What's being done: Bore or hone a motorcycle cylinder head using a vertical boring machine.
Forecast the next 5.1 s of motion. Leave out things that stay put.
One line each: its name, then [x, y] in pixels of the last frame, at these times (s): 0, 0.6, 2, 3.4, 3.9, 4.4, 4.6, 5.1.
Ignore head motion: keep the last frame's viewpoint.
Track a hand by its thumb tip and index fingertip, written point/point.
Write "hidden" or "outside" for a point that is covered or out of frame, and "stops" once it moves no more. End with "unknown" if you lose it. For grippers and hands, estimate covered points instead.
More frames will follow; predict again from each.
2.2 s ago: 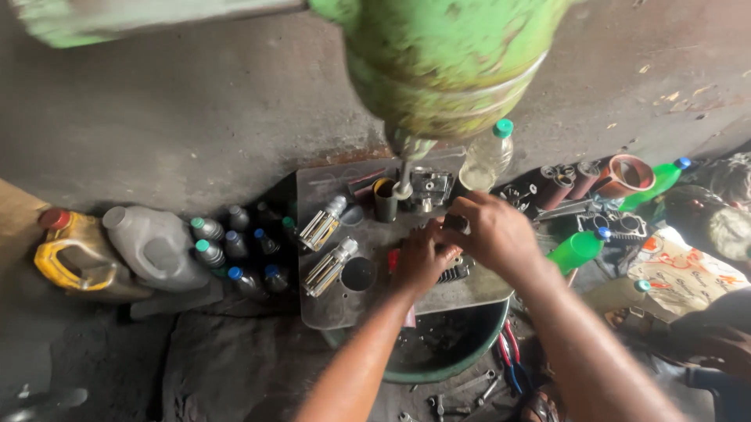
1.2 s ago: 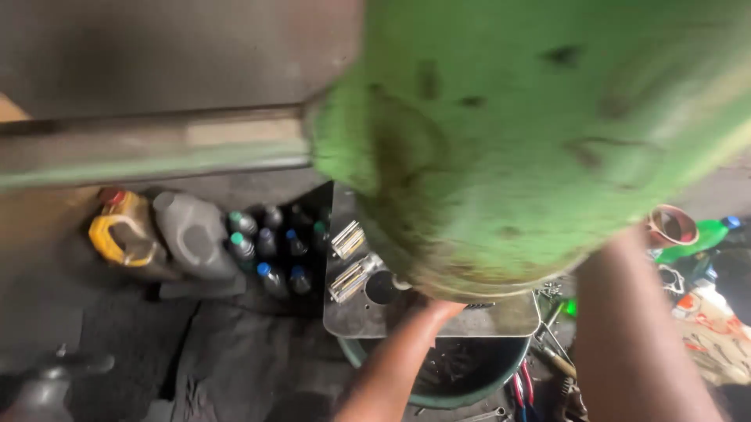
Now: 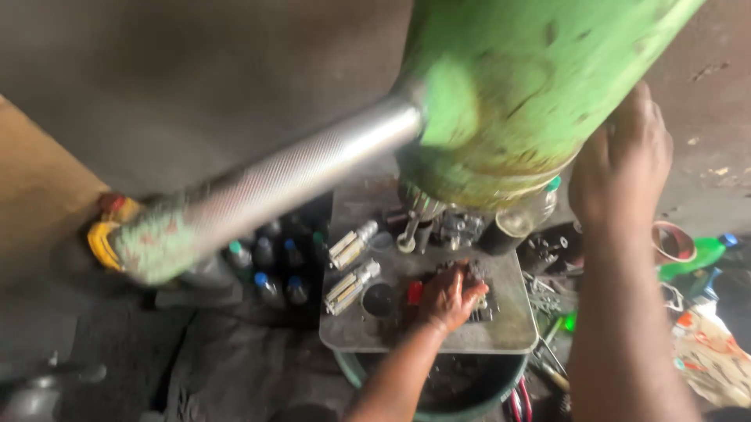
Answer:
red-handled pliers: [519, 403] [519, 403] [519, 403] [519, 403] [551, 385] [581, 369] [601, 319] [539, 286]
dark wooden stick: [473, 274] [471, 273] [475, 289] hidden [456, 278] [467, 279] [470, 278] [481, 281]
left hand: [485, 287]/[466, 263] [486, 287]/[468, 272] [488, 300]/[469, 280] [455, 296]/[451, 282] [473, 290]/[448, 270] [485, 291]/[463, 270] [489, 290]/[465, 272] [496, 293]/[471, 273]
right hand: [449, 224]/[461, 210] [512, 158]/[507, 146] [456, 222]/[461, 195] [517, 395]/[521, 393] unknown

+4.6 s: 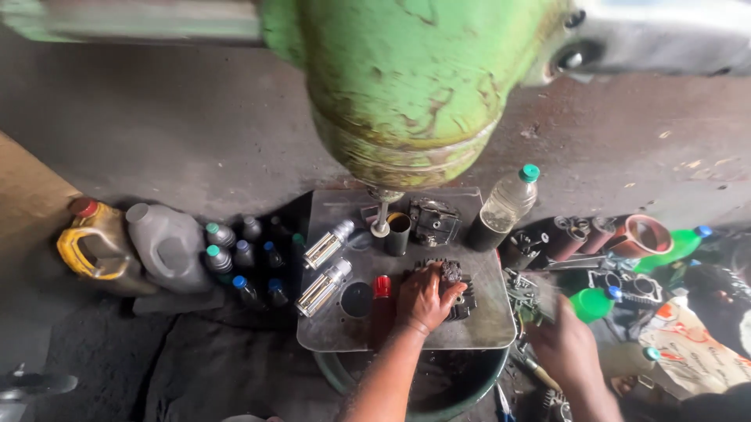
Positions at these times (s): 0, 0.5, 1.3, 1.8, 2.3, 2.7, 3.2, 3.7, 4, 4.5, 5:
red-handled pliers: [547, 307] [466, 271] [432, 289] [432, 294] [452, 296] [541, 316] [546, 322] [535, 405] outside stops
dark wooden stick: [449, 274] [460, 278] [457, 290] [455, 287] [454, 284] [448, 298] [448, 298] [438, 370] [431, 419] [524, 322] [483, 296]
left hand: [465, 286]/[443, 267] [471, 289]/[449, 269] [469, 294]/[449, 266] [466, 297]/[449, 284] [472, 302]/[439, 257] [431, 343]/[438, 342] [402, 305]/[420, 288] [394, 340]/[389, 337] [418, 384]/[406, 376] [367, 335]/[347, 299] [366, 333]/[347, 312]
right hand: [530, 326]/[549, 298] [487, 282]/[502, 268] [481, 282]/[494, 276] [472, 290]/[489, 279] [482, 294]/[498, 284] [528, 312]/[550, 280] [517, 312]/[530, 309] [540, 381]/[550, 370] [512, 377]/[517, 367] [519, 345]/[532, 329] [502, 300]/[521, 259]

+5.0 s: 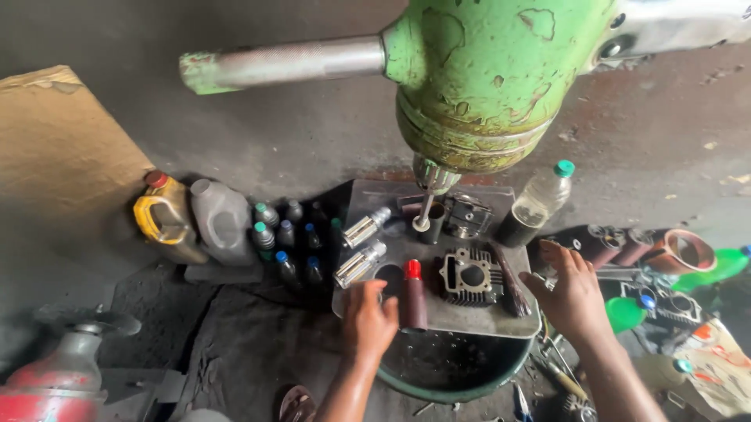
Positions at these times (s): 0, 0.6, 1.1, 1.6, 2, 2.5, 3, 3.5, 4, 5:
red honing tool wrapped in sandpaper: [414, 295] [426, 303] [443, 312] [468, 325] [477, 332] [480, 330] [474, 318] [473, 252] [468, 258] [464, 261]
left hand: [396, 302]/[380, 281] [431, 305]/[416, 291] [449, 315]/[446, 297] [487, 349]/[482, 306] [501, 354]/[479, 311] [492, 343]/[496, 323] [482, 331]/[495, 316] [491, 278]/[477, 243] [483, 277]/[475, 245] [477, 278]/[473, 250]
right hand: [524, 279]/[545, 243] [483, 305]/[479, 283] [461, 306]/[464, 298] [473, 286]/[472, 276] [475, 283]/[480, 286] [474, 284]/[480, 285] [487, 318]/[478, 267] [493, 268]/[507, 227] [523, 261]/[543, 234] [468, 245]/[475, 235]

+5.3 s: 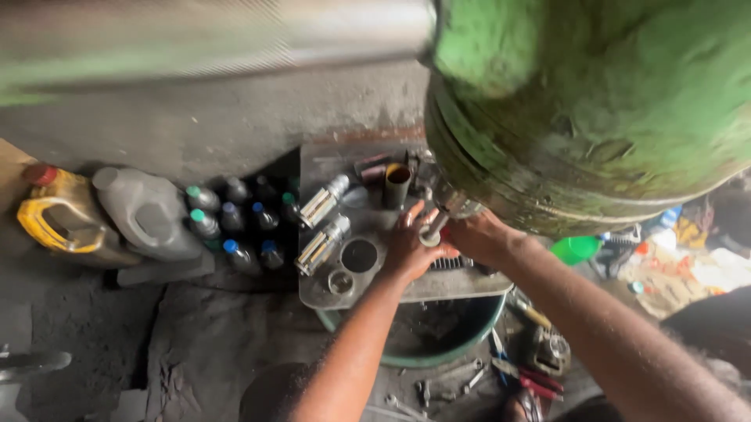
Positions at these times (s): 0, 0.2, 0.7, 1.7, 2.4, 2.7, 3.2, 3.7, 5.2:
green boring drill machine: [593, 94] [593, 94] [593, 94] [583, 30] outside outside [526, 31] [575, 26] [547, 58]
red honing tool wrapped in sandpaper: [444, 236] [442, 236] [438, 237] hidden [449, 226] [449, 226] [449, 226] [449, 226] [457, 222]
left hand: [459, 257]/[439, 211] [460, 256]/[446, 211] [462, 260]/[450, 218] [440, 200]/[422, 180] [511, 150]/[475, 85] [506, 175]/[492, 106] [493, 145]/[464, 127] [512, 173]/[500, 127] [397, 41]/[400, 44]
right hand: [448, 228]/[447, 220] [449, 227]/[456, 224] [444, 237]/[463, 231] [471, 241]/[472, 232] unknown

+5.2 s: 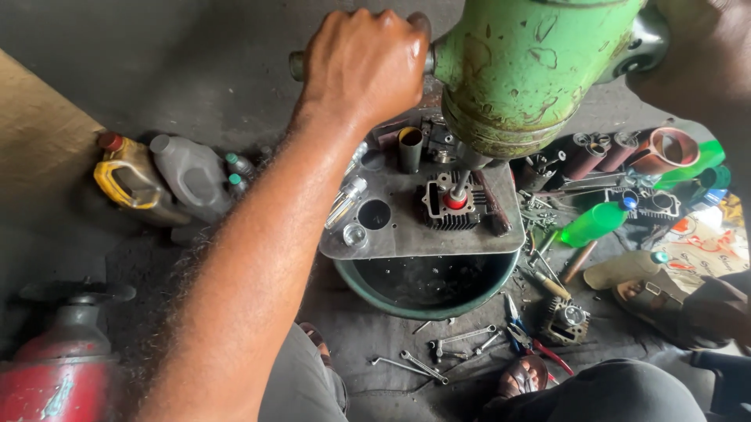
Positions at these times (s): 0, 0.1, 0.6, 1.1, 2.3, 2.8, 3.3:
left hand: [398, 48]/[402, 51] [395, 52]/[399, 55] [401, 68]/[404, 72] [402, 70]/[405, 74] unknown

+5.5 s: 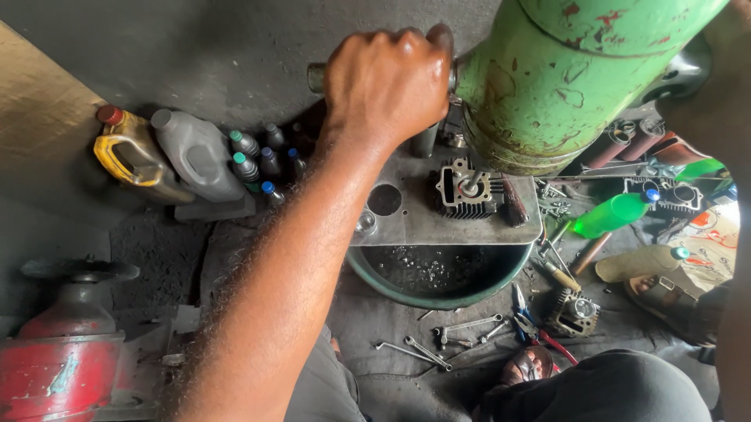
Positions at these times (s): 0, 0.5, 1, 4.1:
left hand: [419, 54]/[420, 42] [417, 87]/[420, 100] [427, 56]/[419, 32] [413, 55]/[413, 42]

